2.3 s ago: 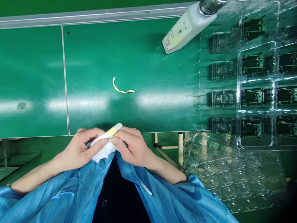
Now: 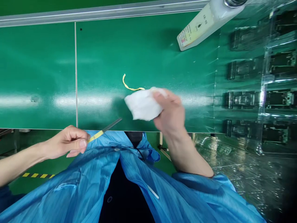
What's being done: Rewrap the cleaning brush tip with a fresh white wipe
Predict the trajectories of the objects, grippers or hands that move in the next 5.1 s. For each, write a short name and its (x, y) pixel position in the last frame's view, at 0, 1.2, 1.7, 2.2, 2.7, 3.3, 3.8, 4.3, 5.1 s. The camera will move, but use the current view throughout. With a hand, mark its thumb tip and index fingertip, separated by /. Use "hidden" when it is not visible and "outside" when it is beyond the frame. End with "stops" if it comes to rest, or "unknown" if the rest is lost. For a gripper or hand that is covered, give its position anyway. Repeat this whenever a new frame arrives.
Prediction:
crumpled white wipe: (145, 104) (147, 116) (136, 131) (129, 141) (125, 148) (118, 150) (122, 149) (125, 139) (127, 113)
flat metal brush stick with yellow band: (101, 133) (107, 110) (116, 123) (115, 121) (114, 124) (111, 127) (110, 124) (109, 121) (89, 95)
curled yellow tape strip: (130, 89) (130, 89) (130, 89) (130, 89) (130, 89) (130, 89) (130, 89) (130, 89) (123, 85)
left hand: (86, 141)/(77, 154) (103, 122)/(100, 127) (108, 131)/(105, 132) (104, 122)/(107, 118) (104, 118)/(104, 119) (98, 121)/(96, 119) (98, 115)/(98, 109) (101, 122)/(104, 120) (131, 120)/(123, 86)
right hand: (151, 92)/(149, 104) (146, 108)/(148, 95) (127, 112)/(127, 116) (123, 116)/(124, 124) (120, 120)/(121, 129) (114, 132)/(111, 134) (115, 126)/(111, 130) (116, 121)/(113, 121) (118, 99)/(119, 103)

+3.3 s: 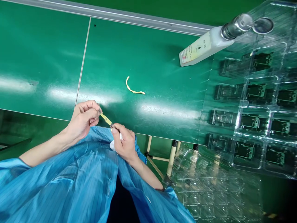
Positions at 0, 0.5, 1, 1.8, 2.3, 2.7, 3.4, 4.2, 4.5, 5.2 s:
crumpled white wipe: (113, 145) (119, 145) (126, 137) (135, 109) (117, 92) (58, 64) (39, 65) stops
flat metal brush stick with yellow band: (110, 123) (111, 119) (112, 117) (92, 89) stops
curled yellow tape strip: (132, 91) (132, 91) (132, 91) (129, 84) (125, 78) (115, 92) (117, 95) (32, 65) (38, 59) (28, 68)
left hand: (99, 114)/(97, 112) (100, 108)/(101, 102) (101, 116)/(105, 115) (130, 119)/(129, 86) (108, 90)/(114, 89) (54, 67)/(55, 58) (112, 100)/(120, 94) (39, 64)/(40, 64) (35, 61)/(38, 61) (103, 102)/(104, 105)
right hand: (111, 128)/(108, 130) (114, 122)/(108, 126) (116, 117)/(113, 117) (122, 97)/(121, 101) (130, 92)/(121, 86) (124, 93)/(120, 94) (114, 95)/(112, 96) (109, 94)/(109, 95) (111, 93)/(111, 94) (101, 101)/(101, 102)

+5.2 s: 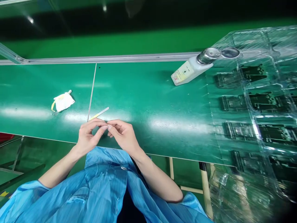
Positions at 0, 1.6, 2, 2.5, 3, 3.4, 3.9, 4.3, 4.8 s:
smooth white rectangular wipe: hidden hidden hidden hidden hidden (117, 141) (129, 133) (134, 129) (132, 126)
right hand: (106, 125)/(106, 126) (209, 22)/(198, 39) unknown

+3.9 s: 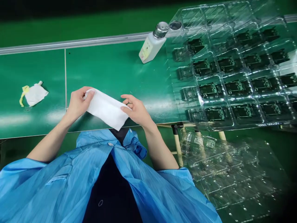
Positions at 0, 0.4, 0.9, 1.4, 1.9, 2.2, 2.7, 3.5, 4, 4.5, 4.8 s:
flat metal brush stick with yellow band: (78, 101) (78, 101) (78, 101) (78, 101) (78, 101) (78, 101) (81, 98) (131, 115) (141, 117) (133, 112) (127, 118)
smooth white rectangular wipe: (107, 109) (113, 105) (111, 104) (112, 107) (111, 107) (110, 111) (111, 109) (113, 103) (109, 109) stops
left hand: (94, 93)/(94, 92) (101, 97)/(105, 92) (95, 107)/(98, 106) (116, 131)/(122, 126) (115, 129)/(117, 129) (104, 131)/(104, 124) (80, 100)/(80, 101) (124, 123)/(122, 124) (106, 133)/(114, 132) (107, 143)/(105, 141) (111, 132)/(111, 131)
right hand: (121, 108)/(118, 98) (125, 104)/(127, 98) (129, 107)/(127, 109) (144, 119)/(141, 115) (124, 129)/(122, 125) (123, 128)/(119, 129) (123, 128)/(118, 128) (125, 120)/(119, 122) (141, 119)/(136, 117) (138, 112)/(134, 112) (133, 118)/(129, 117)

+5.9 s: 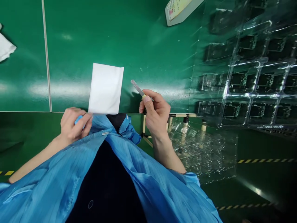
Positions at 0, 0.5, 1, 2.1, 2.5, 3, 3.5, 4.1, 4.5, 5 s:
flat metal brush stick with yellow band: (140, 92) (127, 72) (118, 76) (108, 72) stops
left hand: (89, 118)/(93, 116) (102, 66)/(103, 61) (119, 79)/(112, 87) (102, 73)/(106, 73) (103, 72)/(109, 73) (105, 73)/(109, 72) (104, 72)/(105, 74) (99, 68)/(100, 70) (100, 70)/(98, 71) (99, 70)/(97, 73)
right hand: (145, 94)/(141, 91) (130, 72)/(127, 75) (121, 87)/(120, 86) (133, 63)/(127, 65) (130, 60)/(126, 64) (130, 58)/(126, 64) (135, 71)/(129, 71) (132, 82)/(127, 81) (121, 81)/(121, 80) (124, 79)/(121, 79)

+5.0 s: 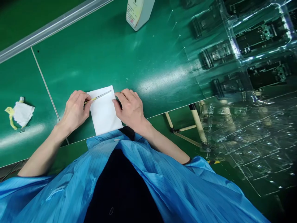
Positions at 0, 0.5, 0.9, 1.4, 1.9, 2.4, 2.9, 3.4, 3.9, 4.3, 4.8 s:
smooth white rectangular wipe: (105, 111) (105, 111) (105, 111) (107, 111) (107, 114) (107, 113) (108, 113) (108, 114) stops
left hand: (90, 99)/(91, 102) (94, 95)/(94, 98) (95, 95)/(96, 97) (97, 93)/(97, 94) (99, 93)/(102, 89) (97, 97)/(100, 98) (97, 97)/(100, 102) (100, 92)/(103, 92) (104, 95)/(102, 98) (102, 97)/(101, 104) (98, 107)/(106, 102)
right hand: (114, 98)/(114, 97) (118, 95)/(116, 93) (118, 96)/(115, 95) (114, 90)/(114, 86) (114, 87)/(114, 93) (118, 95)/(120, 97) (116, 88)/(117, 94) (118, 88)/(117, 94) (117, 89)/(115, 93) (116, 94)/(118, 100) (133, 93)/(118, 91)

